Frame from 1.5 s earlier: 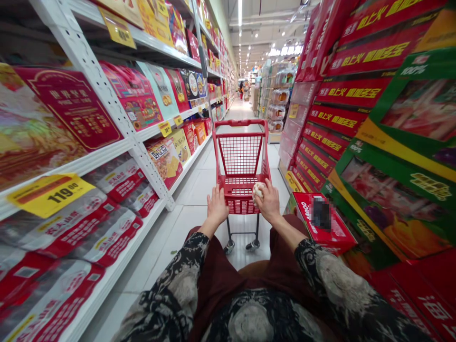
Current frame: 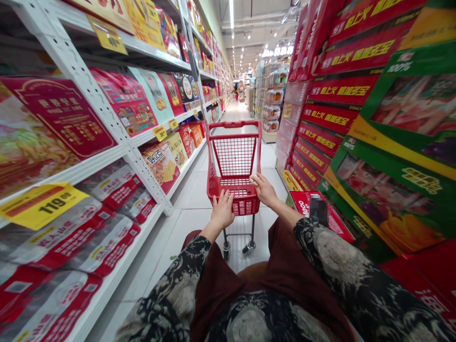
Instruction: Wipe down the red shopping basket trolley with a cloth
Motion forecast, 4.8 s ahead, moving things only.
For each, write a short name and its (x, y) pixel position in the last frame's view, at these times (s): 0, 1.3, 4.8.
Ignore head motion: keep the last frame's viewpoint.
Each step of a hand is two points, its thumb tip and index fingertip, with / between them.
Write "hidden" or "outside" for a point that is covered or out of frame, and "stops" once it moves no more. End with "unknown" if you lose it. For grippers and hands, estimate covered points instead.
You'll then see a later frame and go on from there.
crumpled white cloth: (253, 180) (242, 188) hidden
left hand: (231, 212)/(233, 195) (226, 206)/(224, 187) unknown
right hand: (257, 185)/(250, 177) (245, 194)/(238, 187) (59, 259)/(47, 264)

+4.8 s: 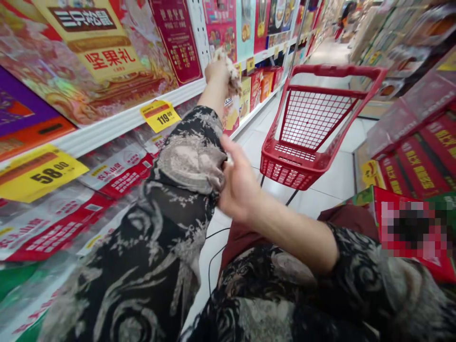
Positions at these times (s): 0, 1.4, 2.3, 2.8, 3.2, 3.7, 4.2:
red shopping basket trolley: (305, 138) (305, 138) (306, 138) (318, 135) (322, 134) (321, 134) (322, 129)
crumpled white cloth: hidden (348, 149) (315, 165) (325, 161) (326, 166) (316, 166) (320, 158)
right hand: (210, 140)/(189, 146) (348, 158)/(346, 146) (322, 173)/(314, 164) (332, 168)/(327, 160) (328, 175)/(328, 163) (324, 171)/(319, 161) (321, 164)/(319, 154)

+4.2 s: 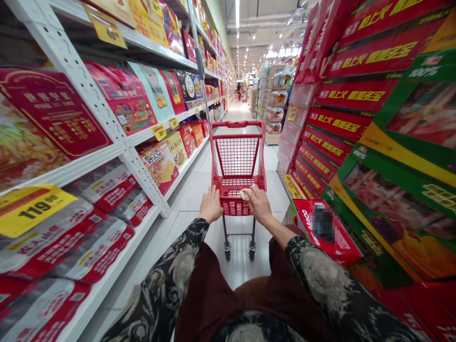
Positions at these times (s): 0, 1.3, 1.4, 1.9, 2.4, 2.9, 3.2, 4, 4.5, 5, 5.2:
red shopping basket trolley: (239, 171) (231, 164) (231, 165) (233, 165) stops
crumpled white cloth: (246, 195) (246, 186) (245, 190) (230, 198) (238, 208) (248, 205) (257, 188) (256, 192) (261, 189) (259, 200) (261, 186)
left hand: (221, 206)/(219, 190) (217, 193)/(222, 190) (217, 193)/(223, 191) (216, 193)/(224, 184) (217, 195)/(222, 189) (230, 199)/(236, 186) stops
right hand: (249, 200)/(244, 192) (249, 194)/(243, 187) (247, 197)/(240, 191) (236, 206)/(228, 201) (241, 213)/(235, 210) (252, 213)/(245, 206) (260, 199)/(257, 187) (258, 200)/(258, 188) (266, 197)/(264, 185) (263, 207)/(262, 195) (263, 195)/(265, 184)

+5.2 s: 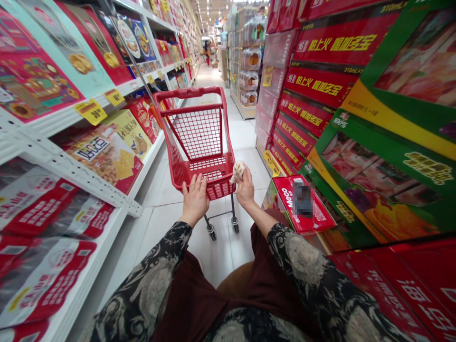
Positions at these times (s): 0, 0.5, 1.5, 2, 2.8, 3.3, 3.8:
red shopping basket trolley: (200, 150) (201, 150) (199, 152) (203, 157) (199, 166) (194, 169) (190, 173)
crumpled white cloth: (237, 172) (236, 179) (207, 179) (224, 180) (227, 189) (240, 183) (235, 195)
left hand: (205, 195)/(205, 178) (205, 194)/(206, 177) (193, 197)/(191, 180) (204, 203)/(206, 187) (213, 207)/(218, 189) (226, 200)/(222, 192) (216, 196)/(216, 184)
right hand: (241, 181)/(242, 168) (240, 190)/(240, 175) (215, 187)/(206, 179) (232, 185)/(223, 175) (237, 195)/(225, 187) (245, 187)/(240, 184) (242, 203)/(233, 189)

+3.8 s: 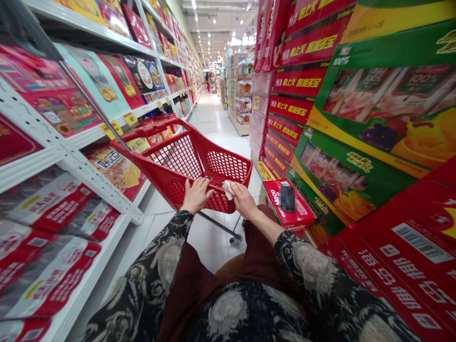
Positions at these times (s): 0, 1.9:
left hand: (214, 190)/(214, 181) (175, 337)/outside

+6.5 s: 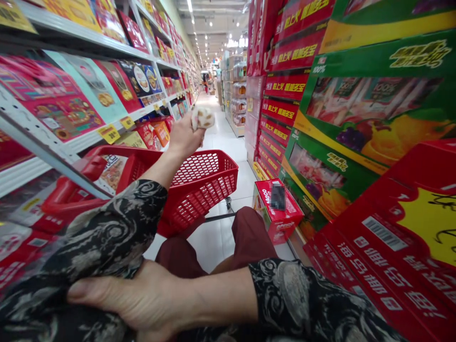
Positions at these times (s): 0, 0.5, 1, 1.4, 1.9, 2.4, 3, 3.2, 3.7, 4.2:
red shopping basket trolley: (175, 190) (175, 190) (175, 190) (175, 190) (173, 171) (182, 173) (176, 180) (172, 181) (173, 180) (179, 178)
crumpled white cloth: (202, 118) (210, 135) (187, 139) (185, 176) (203, 176) (209, 177) (218, 178) (231, 174) (226, 174) (230, 174)
left hand: (201, 128)/(198, 121) (207, 141)/(206, 133) (194, 139)/(193, 143) (183, 159)/(201, 166) (195, 184)/(190, 187) (190, 187)/(187, 187) (184, 189)/(182, 190) (179, 190)/(176, 192) stops
right hand: (60, 286)/(69, 278) (62, 291)/(83, 267) (141, 219)/(149, 206) (179, 181)/(180, 165) (205, 179)/(200, 177) (213, 183)/(206, 177) (224, 183)/(216, 177) (234, 180)/(228, 173) (228, 178)/(222, 174) (234, 180)/(229, 172)

